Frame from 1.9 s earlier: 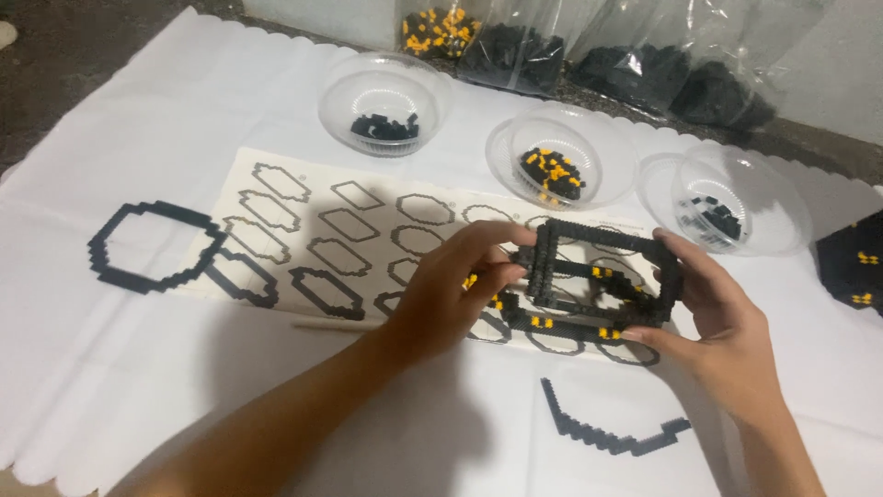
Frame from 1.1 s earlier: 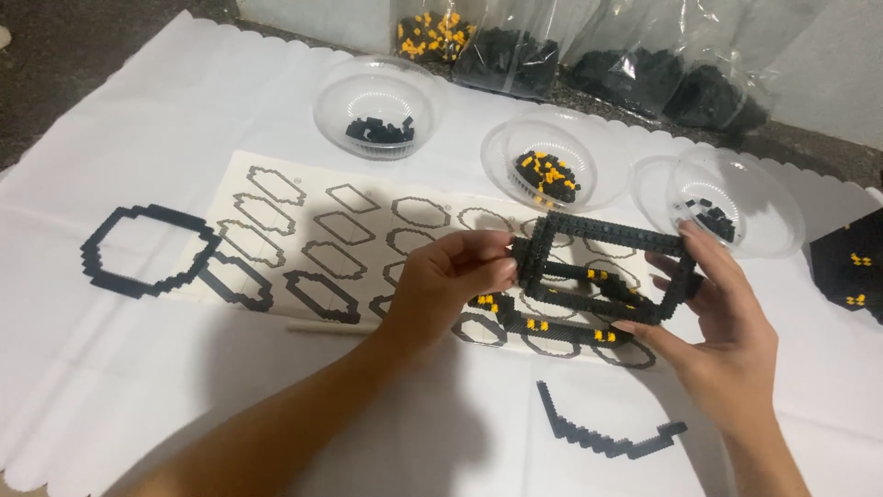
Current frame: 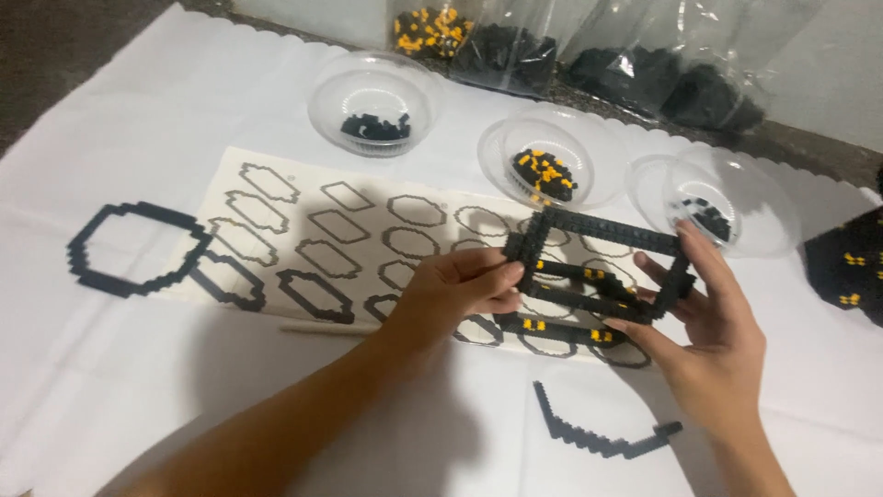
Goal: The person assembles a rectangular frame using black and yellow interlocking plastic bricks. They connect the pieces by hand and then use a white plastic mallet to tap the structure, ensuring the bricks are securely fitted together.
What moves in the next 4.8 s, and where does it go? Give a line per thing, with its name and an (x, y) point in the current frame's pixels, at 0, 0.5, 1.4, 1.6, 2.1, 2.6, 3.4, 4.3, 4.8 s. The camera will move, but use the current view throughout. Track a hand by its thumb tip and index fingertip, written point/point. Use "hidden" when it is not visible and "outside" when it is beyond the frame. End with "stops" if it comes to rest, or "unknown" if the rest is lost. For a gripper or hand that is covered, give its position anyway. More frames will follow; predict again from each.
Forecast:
black rectangular brick frame: (600, 265) (585, 272) (584, 283) (580, 289) (593, 277) (590, 274) (590, 275) (571, 300) (573, 304)
white plastic mallet: (342, 329) (342, 329) (342, 329) (342, 329) (342, 329) (342, 329) (342, 329) (342, 329) (381, 345)
left hand: (516, 272)/(506, 283) (512, 264)/(514, 273) (519, 288)/(525, 277) (510, 285)/(521, 244) (507, 286)/(525, 240) (520, 293)/(519, 252) (517, 293)/(532, 224) (521, 320)/(526, 250) (376, 348)/(378, 278)
right hand: (619, 334)/(682, 237) (617, 335)/(654, 250) (613, 343)/(639, 252) (608, 346)/(624, 255) (619, 332)/(660, 241) (619, 335)/(691, 233) (617, 334)/(672, 249) (609, 361)/(625, 271) (614, 363)/(613, 274)

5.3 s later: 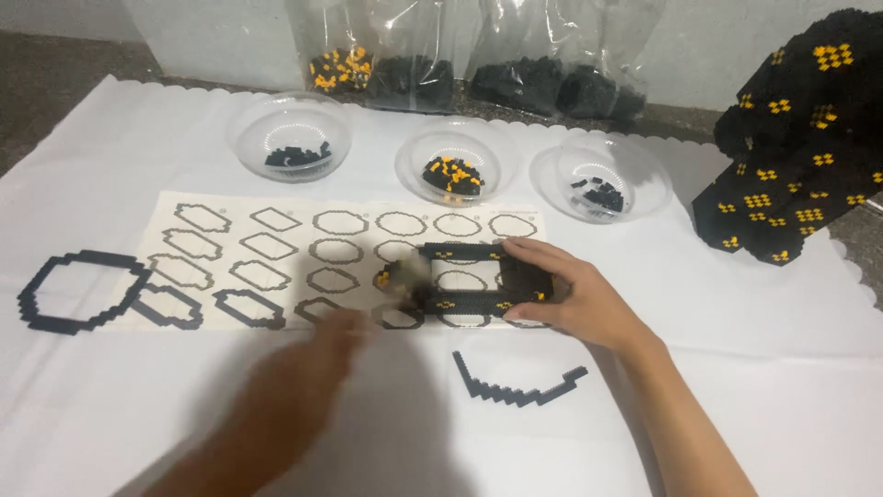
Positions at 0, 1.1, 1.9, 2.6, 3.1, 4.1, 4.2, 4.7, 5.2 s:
black rectangular brick frame: (469, 276) (470, 277) (472, 278) (468, 274) (469, 277) (464, 255) (466, 252) (464, 256) (434, 265)
black and yellow tapered brick frame: (466, 282) (465, 283) (466, 284) (465, 280) (468, 281) (460, 262) (462, 259) (458, 268) (440, 273)
white plastic mallet: (386, 297) (414, 293) (438, 310) (468, 335) (498, 307) (492, 252) (487, 243) (481, 241) (435, 312)
left hand: (353, 351)/(359, 333) (388, 332)/(385, 344) (411, 347)/(416, 355) (441, 364)/(433, 388) (450, 355)/(470, 345) (468, 305)/(451, 293) (477, 292)/(461, 286) (467, 289)/(446, 288) (413, 343)/(388, 354)
right hand: (507, 315)/(503, 245) (524, 312)/(515, 236) (527, 312)/(515, 248) (524, 310)/(516, 246) (521, 315)/(515, 248) (453, 322)/(491, 260) (451, 318)/(497, 265) (450, 346)/(478, 259) (447, 339)/(464, 275)

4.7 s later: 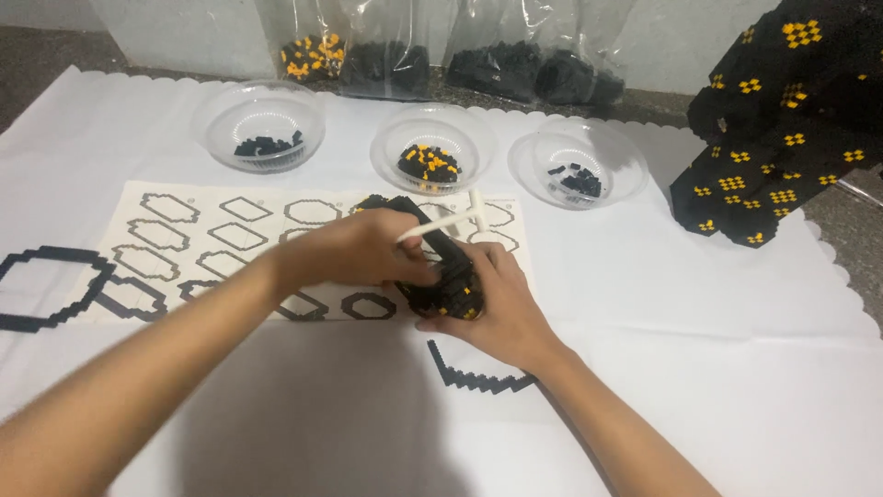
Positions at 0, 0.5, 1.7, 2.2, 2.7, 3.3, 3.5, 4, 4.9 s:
black rectangular brick frame: (430, 240) (400, 250) (406, 248) (415, 291) (434, 283) (429, 274) stops
black and yellow tapered brick frame: (425, 253) (406, 258) (412, 258) (415, 277) (433, 272) (425, 263) stops
white plastic mallet: (441, 222) (403, 294) (341, 212) (410, 199) (465, 189) (355, 260) (367, 285) (358, 261) (380, 280)
left hand: (434, 274)/(414, 274) (379, 329)/(355, 341) (383, 271)/(367, 268) (407, 248)/(397, 241) (463, 237)/(441, 228) (314, 278)/(312, 298) (323, 304)/(320, 313) (299, 308)/(312, 304) (336, 315)/(337, 302)
right hand: (417, 331)/(447, 244) (414, 324)/(433, 260) (405, 331)/(421, 248) (511, 216)/(520, 222) (473, 298)/(479, 230) (442, 286)/(437, 246) (440, 286)/(436, 248) (446, 288)/(441, 247) (449, 290)/(444, 248)

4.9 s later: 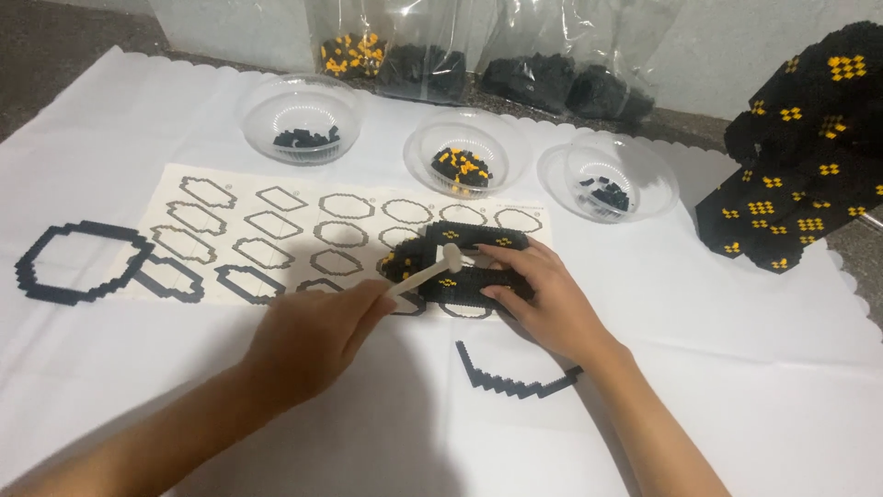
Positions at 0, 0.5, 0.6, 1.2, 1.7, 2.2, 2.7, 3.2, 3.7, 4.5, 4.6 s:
white plastic mallet: (421, 276) (449, 276) (449, 275) (445, 279) (448, 263) (454, 270) (490, 262) (507, 277) (485, 277) (476, 282) (486, 275)
left hand: (377, 307)/(377, 295) (405, 307)/(409, 296) (404, 306)/(407, 295) (398, 306)/(405, 292) (399, 293)/(409, 275) (407, 285)/(417, 275) (448, 276)/(451, 270) (457, 286)/(464, 278) (436, 286)/(442, 277) (418, 297)/(434, 284) (434, 298)/(449, 281)
right hand: (486, 291)/(483, 250) (499, 296)/(495, 237) (508, 295)/(502, 239) (515, 292)/(505, 242) (520, 295)/(506, 243) (520, 304)/(514, 237) (523, 293)/(525, 224) stops

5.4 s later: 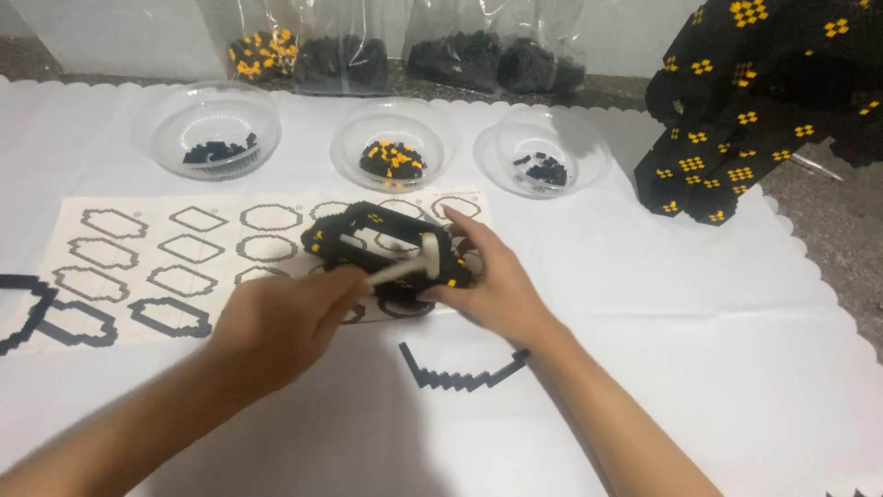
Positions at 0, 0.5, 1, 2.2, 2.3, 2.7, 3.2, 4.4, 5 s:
black rectangular brick frame: (390, 257) (374, 265) (370, 264) (379, 247) (380, 248) (350, 258) (361, 255) stops
black and yellow tapered brick frame: (390, 246) (374, 255) (371, 256) (370, 239) (371, 242) (345, 249) (358, 248) stops
white plastic mallet: (399, 271) (401, 286) (386, 283) (403, 244) (400, 236) (359, 258) (371, 237) (455, 257) (477, 235)
left hand: (344, 303)/(351, 292) (345, 320)/(355, 301) (332, 322)/(344, 304) (386, 296)/(369, 270) (383, 283)/(370, 269) (361, 288)/(316, 278) (368, 305)/(339, 258) (347, 285)/(323, 198) (349, 285)/(327, 204)
right hand: (426, 298)/(445, 211) (390, 310)/(435, 221) (400, 318)/(429, 226) (427, 264)/(445, 225) (443, 255)/(448, 232) (448, 265)/(439, 222) (425, 273)/(427, 222) (469, 260)/(451, 284) (487, 251)/(463, 270)

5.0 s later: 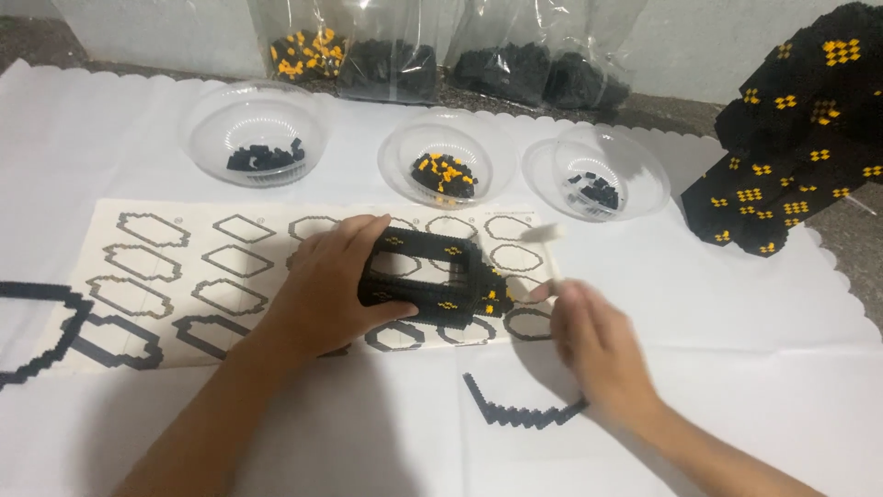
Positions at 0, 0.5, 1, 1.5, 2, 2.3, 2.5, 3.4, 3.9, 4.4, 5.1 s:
black rectangular brick frame: (418, 277) (419, 281) (421, 280) (420, 281) (419, 281) (418, 281) (417, 282) (416, 302) (412, 309) (477, 252) (489, 269)
black and yellow tapered brick frame: (421, 271) (422, 273) (423, 273) (423, 272) (422, 273) (422, 273) (420, 273) (444, 294) (433, 311) (488, 254) (483, 263)
white plastic mallet: (553, 266) (538, 275) (519, 294) (516, 291) (519, 282) (556, 257) (517, 291) (670, 305) (564, 328) (540, 267) hidden
left hand: (408, 311)/(387, 223) (410, 313)/(389, 224) (411, 311)/(387, 223) (409, 311)/(388, 223) (413, 314)/(389, 218) (408, 311)/(391, 226) (409, 309)/(387, 229) (418, 301)/(373, 217) (401, 293)/(409, 215) (396, 252)/(421, 279) (431, 292)/(422, 246)
right hand: (568, 285)/(534, 302) (524, 325)/(531, 307) (535, 315)/(514, 341) (542, 316)/(512, 341) (537, 301)/(508, 305) (558, 279)/(517, 307) (531, 318)/(541, 347) (563, 364)/(633, 383) (512, 382)/(560, 373) (491, 298)/(527, 330) (485, 289)/(472, 288)

